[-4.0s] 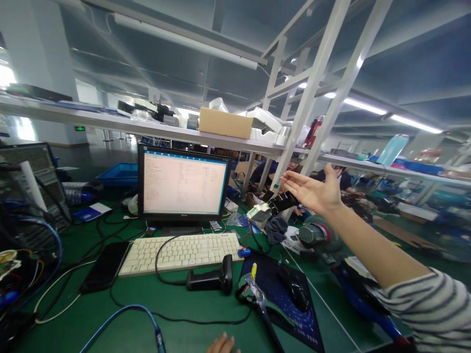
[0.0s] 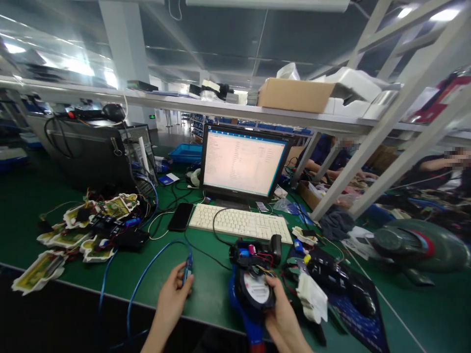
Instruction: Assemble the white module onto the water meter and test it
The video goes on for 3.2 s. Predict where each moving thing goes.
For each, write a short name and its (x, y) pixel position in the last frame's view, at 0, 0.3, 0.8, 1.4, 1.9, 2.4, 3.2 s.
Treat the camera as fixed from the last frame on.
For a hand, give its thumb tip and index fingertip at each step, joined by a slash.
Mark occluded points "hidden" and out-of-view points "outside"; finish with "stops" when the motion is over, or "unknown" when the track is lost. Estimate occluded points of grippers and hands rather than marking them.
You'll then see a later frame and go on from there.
blue water meter: (252, 294) (224, 290) stops
blue cable with test connector: (188, 269) (190, 269) (190, 270) (182, 245) (209, 227) (215, 226) (215, 234)
white module with circuit board and wires: (312, 296) (270, 290) (266, 296) (240, 244) (223, 251) (225, 252) (227, 250)
black plastic meter housing: (252, 255) (225, 251) (223, 253) (223, 253) hidden hidden hidden
left hand: (193, 273)/(187, 264) (196, 273)/(188, 263) (192, 275)/(189, 266) (187, 253)/(177, 243) (210, 240)/(207, 228) (218, 238)/(214, 227) (215, 244)/(211, 233)
right hand: (264, 273)/(259, 274) (237, 273)/(229, 269) (264, 309)/(273, 279) (239, 268)/(239, 230) (229, 274)/(222, 226) (227, 274)/(221, 228) (237, 272)/(237, 227)

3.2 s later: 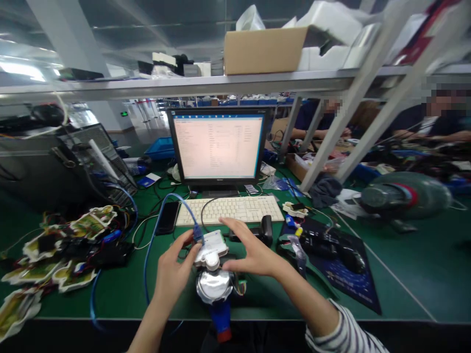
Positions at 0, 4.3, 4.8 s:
blue cable with test connector: (198, 233) (166, 263) (166, 263)
white module with circuit board and wires: (211, 249) (206, 250) (224, 261)
left hand: (198, 245)/(194, 233) (178, 279)/(173, 265) unknown
right hand: (223, 271)/(220, 222) (219, 269)/(223, 250) unknown

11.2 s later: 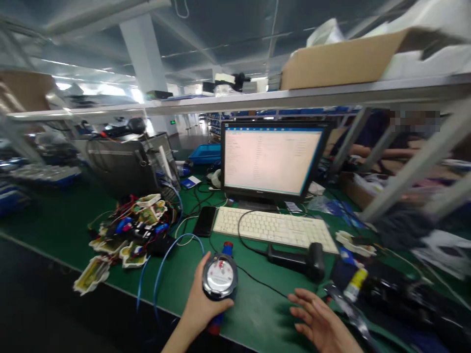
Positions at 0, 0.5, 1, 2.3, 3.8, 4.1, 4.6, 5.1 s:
blue water meter: (219, 279) (245, 296) (276, 317) (281, 329) (284, 332) stops
black plastic meter housing: (388, 292) (388, 292) (404, 296) (282, 273) (279, 278) (277, 279) (277, 281) (278, 285)
green and black pipe cutter: (352, 314) (352, 314) (352, 314) hidden (352, 316) (358, 317) (384, 266) hidden
right hand: (314, 298)/(299, 293) (394, 329)/(371, 318) (419, 270)/(425, 272) (320, 251)/(304, 243) (368, 344)/(374, 346) (374, 341)/(383, 350) (378, 298)/(382, 318) unknown

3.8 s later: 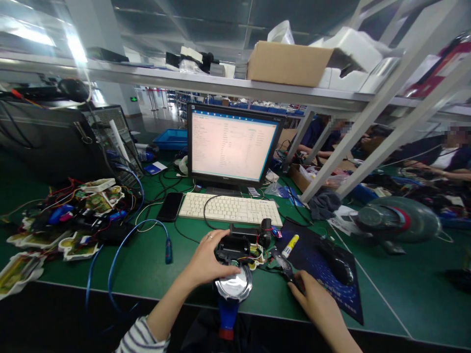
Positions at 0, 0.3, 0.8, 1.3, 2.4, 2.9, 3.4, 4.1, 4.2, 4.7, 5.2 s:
white module with circuit board and wires: (255, 256) (255, 256) (255, 256) (255, 256) (255, 256) (255, 256) (262, 243) (259, 259) (260, 260) (259, 294) (266, 240)
black plastic meter housing: (234, 247) (232, 248) (232, 250) (232, 252) (238, 246) (248, 248) (231, 249) stops
green and black pipe cutter: (286, 269) (289, 269) (305, 228) hidden (320, 260) stops
left hand: (238, 271)/(229, 231) (235, 272)/(229, 234) (235, 274)/(231, 236) (235, 276)/(231, 237) (251, 259)/(244, 235) (260, 268)/(253, 251) (264, 282)/(269, 276) (274, 295)/(265, 295) (276, 296)/(264, 296) (263, 265)/(261, 284) (226, 247)/(229, 258)
right hand: (290, 282)/(294, 283) (294, 279)/(299, 284) (293, 245)/(295, 259) unknown

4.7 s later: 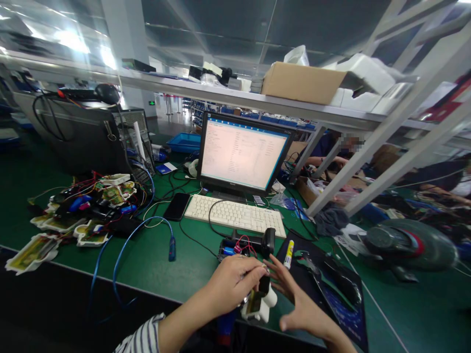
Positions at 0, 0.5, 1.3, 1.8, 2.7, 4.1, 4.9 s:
white module with circuit board and wires: (259, 300) (269, 248) (236, 252) (235, 253) (237, 255) (233, 253) (237, 255)
left hand: (265, 270)/(262, 289) (230, 248)/(232, 260) (233, 260)/(227, 233) (234, 262)/(228, 235) (220, 253)/(212, 268) (220, 260)/(215, 262) (211, 267)/(214, 265)
right hand: (283, 319)/(270, 254) (263, 264)/(267, 241) (246, 263)/(232, 245) (238, 268)/(236, 253) stops

